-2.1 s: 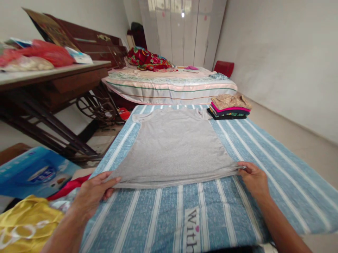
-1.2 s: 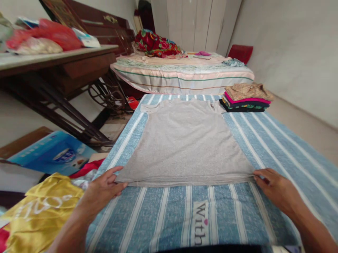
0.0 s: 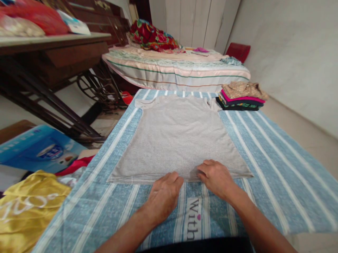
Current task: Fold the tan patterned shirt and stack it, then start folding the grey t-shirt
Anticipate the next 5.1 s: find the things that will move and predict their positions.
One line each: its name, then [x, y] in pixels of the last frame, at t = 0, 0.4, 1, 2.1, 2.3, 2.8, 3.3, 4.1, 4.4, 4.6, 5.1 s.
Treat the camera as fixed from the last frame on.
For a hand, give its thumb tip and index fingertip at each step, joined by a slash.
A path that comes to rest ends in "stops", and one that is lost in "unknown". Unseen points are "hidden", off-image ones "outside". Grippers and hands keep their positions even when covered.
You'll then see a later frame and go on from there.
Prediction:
left hand: [176, 185]/[179, 191] [177, 187]/[182, 191] [173, 184]/[175, 186] [111, 183]/[118, 184] [109, 183]/[115, 183] [116, 177]/[114, 176] unknown
right hand: [200, 173]/[201, 176] [199, 167]/[199, 172] [202, 178]/[197, 180] [204, 183]/[196, 183] [204, 184]/[196, 183] [203, 185]/[196, 184] [202, 183]/[196, 183] [202, 184]/[195, 183] [201, 181]/[195, 181] [199, 180]/[195, 181] [229, 170]/[225, 166]

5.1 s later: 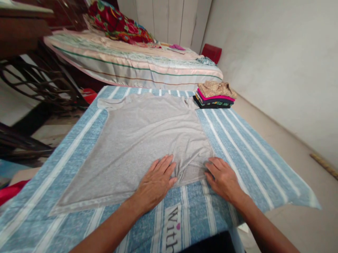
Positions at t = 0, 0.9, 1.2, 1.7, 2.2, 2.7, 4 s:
grey t-shirt: [151, 135] [152, 134] [153, 137] [161, 139] [155, 138] [152, 139] [154, 141]
left hand: [174, 179]/[175, 166] [176, 181]/[177, 168] [176, 187]/[178, 174] [158, 202]/[162, 199] [123, 200]/[131, 200] [104, 207]/[123, 200] [49, 224]/[74, 208]
right hand: [207, 171]/[204, 168] [230, 169]/[224, 166] [229, 170]/[225, 167] [205, 187]/[194, 185] [203, 180]/[195, 178] [210, 180]/[202, 182] [217, 180]/[210, 183]

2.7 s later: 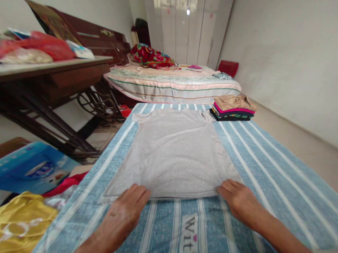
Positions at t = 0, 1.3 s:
left hand: [137, 198]/[150, 197] [102, 204]/[116, 196]
right hand: [229, 192]/[220, 194] [238, 195]/[230, 197]

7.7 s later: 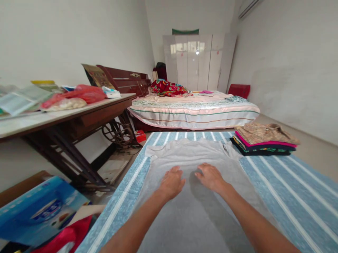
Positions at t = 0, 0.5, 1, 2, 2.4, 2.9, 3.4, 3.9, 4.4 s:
grey t-shirt: [193, 190] [193, 180] stops
left hand: [183, 180]/[182, 174] [179, 153]/[179, 154] [170, 142]/[171, 141] [178, 145]/[176, 145] [178, 145]/[176, 142] [183, 147]/[179, 144] [183, 148]/[178, 144] [190, 148]/[184, 145] [190, 149]/[185, 145]
right hand: [197, 173]/[198, 173] [189, 172]/[189, 169] stops

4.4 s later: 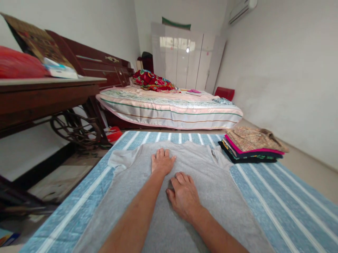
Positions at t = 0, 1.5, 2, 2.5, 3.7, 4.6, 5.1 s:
left hand: [174, 156]/[167, 151] [175, 157]/[169, 151] [174, 156]/[169, 150] [174, 156]/[169, 151] [175, 155]/[169, 151] [167, 146]/[162, 143] [154, 148]/[148, 146]

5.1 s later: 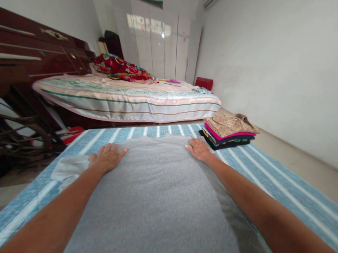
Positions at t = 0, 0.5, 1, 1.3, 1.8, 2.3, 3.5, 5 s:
left hand: [124, 149]/[117, 147] [136, 162]/[132, 155] [121, 208]/[114, 190] [102, 232]/[92, 212] [86, 252]/[77, 227] outside outside [180, 180]/[171, 165]
right hand: [187, 146]/[190, 143] [195, 158]/[194, 150] [207, 187]/[206, 168] [213, 199]/[211, 177] [220, 211]/[218, 186] outside/[230, 210] outside/[250, 251] [164, 155]/[169, 145]

